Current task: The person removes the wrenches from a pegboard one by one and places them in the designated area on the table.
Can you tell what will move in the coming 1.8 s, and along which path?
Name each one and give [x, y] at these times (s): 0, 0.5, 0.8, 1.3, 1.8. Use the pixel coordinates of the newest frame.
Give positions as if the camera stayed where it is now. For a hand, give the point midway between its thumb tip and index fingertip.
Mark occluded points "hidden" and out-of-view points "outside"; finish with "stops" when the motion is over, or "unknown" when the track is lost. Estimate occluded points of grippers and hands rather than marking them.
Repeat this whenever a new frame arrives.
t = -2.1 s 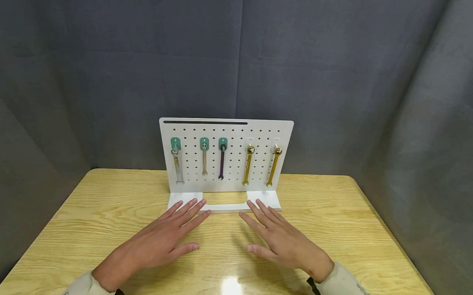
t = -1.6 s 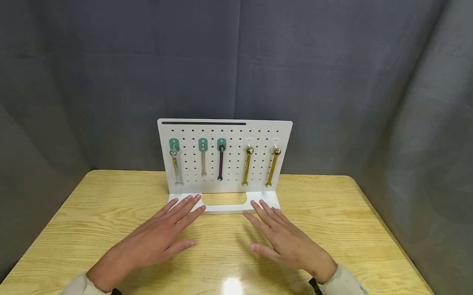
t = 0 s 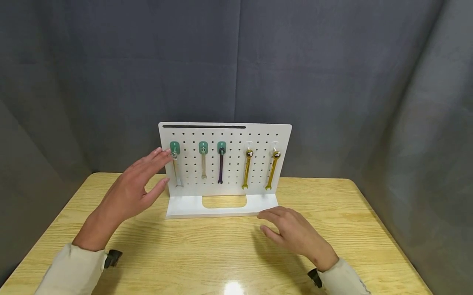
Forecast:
left hand: [174, 168] [166, 145] [163, 129] [171, 120] [175, 123]
right hand: [259, 218] [263, 208] [265, 196] [276, 175] [273, 171]

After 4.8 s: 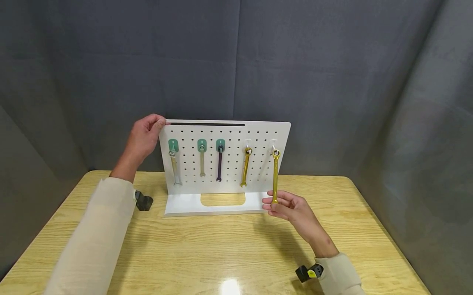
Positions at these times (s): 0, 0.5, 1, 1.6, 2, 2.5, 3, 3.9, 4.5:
gold combination wrench: [276, 179] [276, 178] [279, 176] [284, 179] [289, 188] [294, 197] [291, 206] [289, 209] [284, 211]
right hand: [268, 197] [268, 195] [271, 194] [277, 196] [283, 202] [289, 209] [291, 214] stops

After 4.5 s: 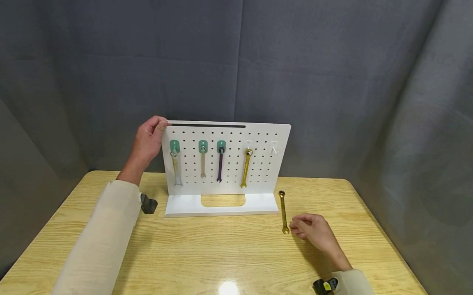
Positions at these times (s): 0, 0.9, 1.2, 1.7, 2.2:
right hand: [291, 215] [273, 201] [264, 191] [252, 181] [248, 173]

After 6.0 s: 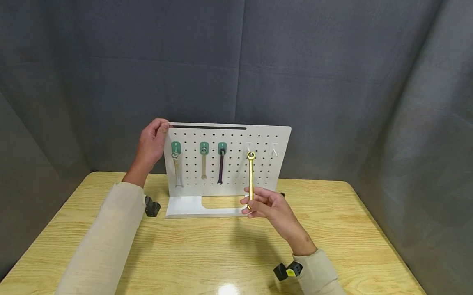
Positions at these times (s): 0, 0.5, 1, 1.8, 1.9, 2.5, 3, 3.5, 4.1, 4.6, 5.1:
gold combination wrench: [251, 181] [253, 180] [259, 184] [269, 196] [270, 198] [275, 203] [285, 206] [295, 209] [296, 212] [297, 212] [292, 212]
right hand: [247, 192] [249, 192] [254, 195] [266, 204] [267, 206] [280, 207] [289, 209] [295, 208] [297, 211] [297, 216] [296, 216]

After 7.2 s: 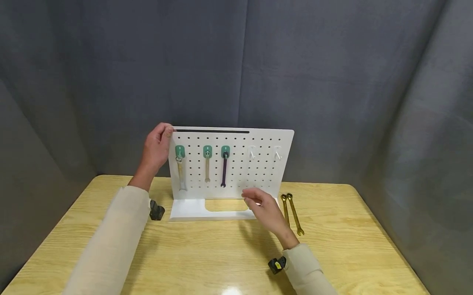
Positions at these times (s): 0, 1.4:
right hand: [244, 192] [228, 176]

